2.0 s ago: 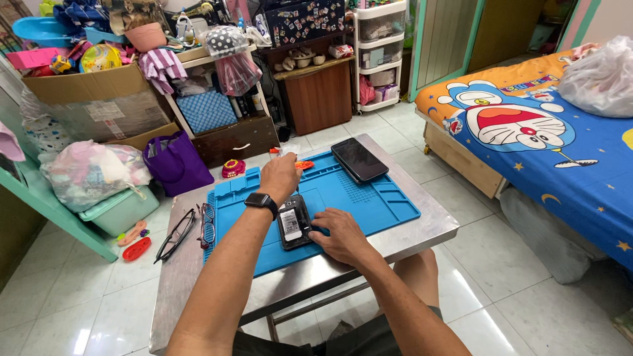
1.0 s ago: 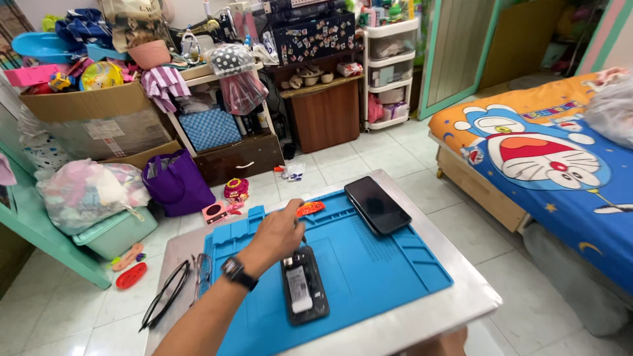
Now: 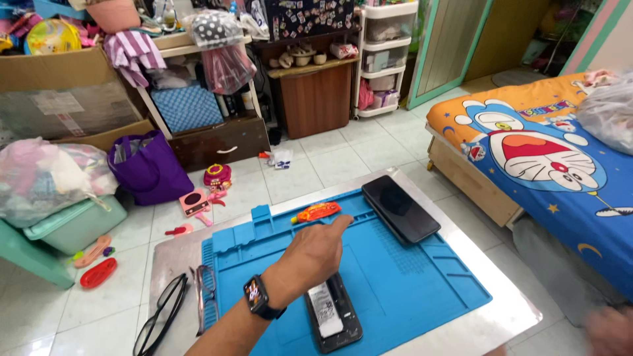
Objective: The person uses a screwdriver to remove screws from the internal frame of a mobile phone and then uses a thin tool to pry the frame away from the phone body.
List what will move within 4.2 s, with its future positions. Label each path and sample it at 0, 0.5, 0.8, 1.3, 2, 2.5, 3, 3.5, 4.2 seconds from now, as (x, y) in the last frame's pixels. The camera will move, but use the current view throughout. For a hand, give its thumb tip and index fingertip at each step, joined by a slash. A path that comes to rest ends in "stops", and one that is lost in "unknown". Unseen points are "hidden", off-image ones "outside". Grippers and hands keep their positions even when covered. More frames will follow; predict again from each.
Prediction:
left hand: (336, 242)/(348, 225) (338, 231)/(333, 226) (332, 232)/(335, 218) (334, 236)/(340, 229) (334, 243)/(333, 230) (337, 236)/(330, 225) (328, 252)/(335, 236) (336, 237)/(323, 229) (333, 238)/(330, 224)

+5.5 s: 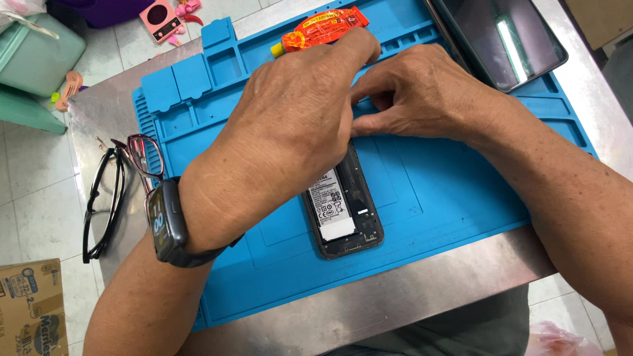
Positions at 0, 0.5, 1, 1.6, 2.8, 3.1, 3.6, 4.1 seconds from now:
left hand: (340, 100)/(363, 67) (336, 81)/(353, 53) (350, 118)/(374, 63) (341, 166)/(374, 115) (376, 149)/(374, 107) (370, 153)/(374, 113) (377, 147)/(366, 115) (375, 145)/(360, 130)
right hand: (349, 127)/(346, 114) (347, 133)/(362, 116) (348, 132)/(363, 112) (347, 130)/(349, 114) (357, 121)/(349, 102) (358, 127)/(355, 123) (343, 135)/(363, 127) (343, 139)/(351, 125)

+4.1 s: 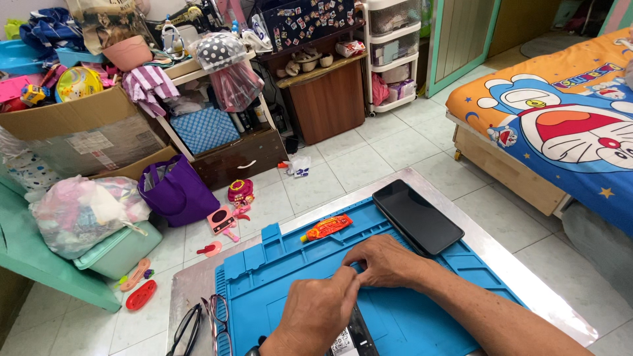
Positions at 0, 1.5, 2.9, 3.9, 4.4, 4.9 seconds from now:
left hand: (361, 285)/(351, 277) (363, 287)/(350, 252) (345, 299)/(365, 261) (356, 297)/(366, 266) (361, 281)/(357, 262) (356, 284)/(358, 263)
right hand: (343, 284)/(348, 276) (345, 289)/(351, 265) (359, 275)/(368, 275) (357, 280)/(367, 275) (346, 278)/(362, 276) (346, 280)/(355, 277)

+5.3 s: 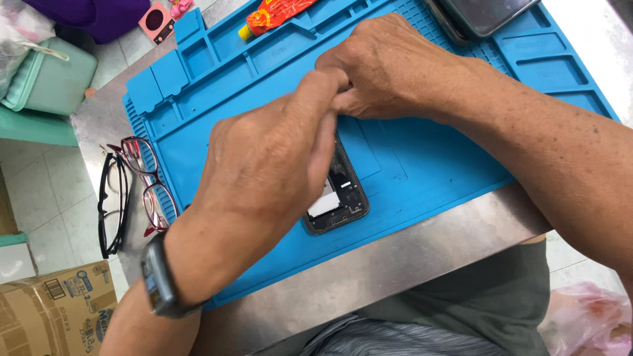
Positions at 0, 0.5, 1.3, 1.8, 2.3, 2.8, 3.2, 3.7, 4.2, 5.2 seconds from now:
left hand: (330, 116)/(341, 92) (330, 136)/(362, 83) (321, 135)/(345, 68) (326, 133)/(353, 71) (320, 136)/(349, 77) (322, 124)/(346, 73) (322, 136)/(349, 76) (290, 152)/(354, 82) (337, 93)/(317, 73) (328, 125)/(335, 97)
right hand: (337, 91)/(359, 87) (341, 96)/(355, 88) (320, 97)/(352, 91) (332, 93)/(353, 88) (330, 91)/(357, 91) (320, 95)/(347, 94) (331, 94)/(354, 89) (349, 93)/(364, 86) (349, 87)/(378, 71) (338, 97)/(350, 90)

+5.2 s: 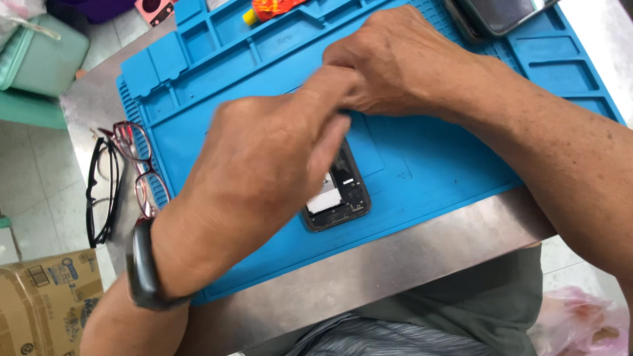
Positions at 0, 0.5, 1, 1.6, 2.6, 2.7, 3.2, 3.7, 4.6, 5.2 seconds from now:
slim bronze precision screwdriver: hidden (303, 130) (311, 115) (332, 123) (311, 102) (309, 97) (318, 105) (320, 114) stops
left hand: (337, 119)/(346, 90) (348, 101)/(326, 98) (338, 114)/(334, 83) (336, 125)/(346, 91) (315, 99)/(329, 67) (317, 94)/(329, 62) (327, 105)/(345, 72) (349, 105)/(343, 78) (323, 108)/(337, 66) (320, 115)/(338, 70)
right hand: (345, 91)/(357, 84) (325, 95)/(344, 90) (325, 101)/(344, 92) (344, 130)/(379, 108) (348, 140)/(386, 127) (349, 141)/(388, 126) (375, 137)/(385, 131) (371, 142)/(377, 120) (366, 140)/(382, 125) (365, 142)/(384, 129)

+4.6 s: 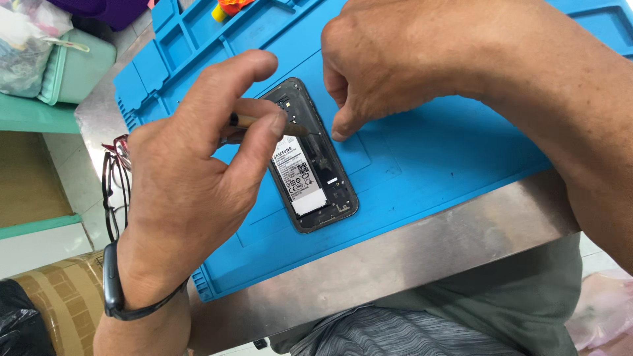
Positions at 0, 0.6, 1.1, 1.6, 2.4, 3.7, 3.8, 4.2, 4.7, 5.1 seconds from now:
left hand: (266, 112)/(267, 66) (265, 120)/(271, 70) (264, 127)/(277, 72) (267, 124)/(277, 72) (290, 115)/(269, 84) (263, 118)/(281, 44) (259, 117)/(283, 43) (288, 115)/(273, 37) (301, 95)/(279, 72) (274, 111)/(272, 82)
right hand: (340, 133)/(359, 114) (340, 136)/(361, 118) (342, 137)/(356, 113) (343, 136)/(357, 113) (343, 137)/(361, 113) (327, 153)/(366, 125) (328, 155)/(368, 127) (335, 155)/(344, 107) (327, 156)/(366, 129) (313, 122)/(358, 116)

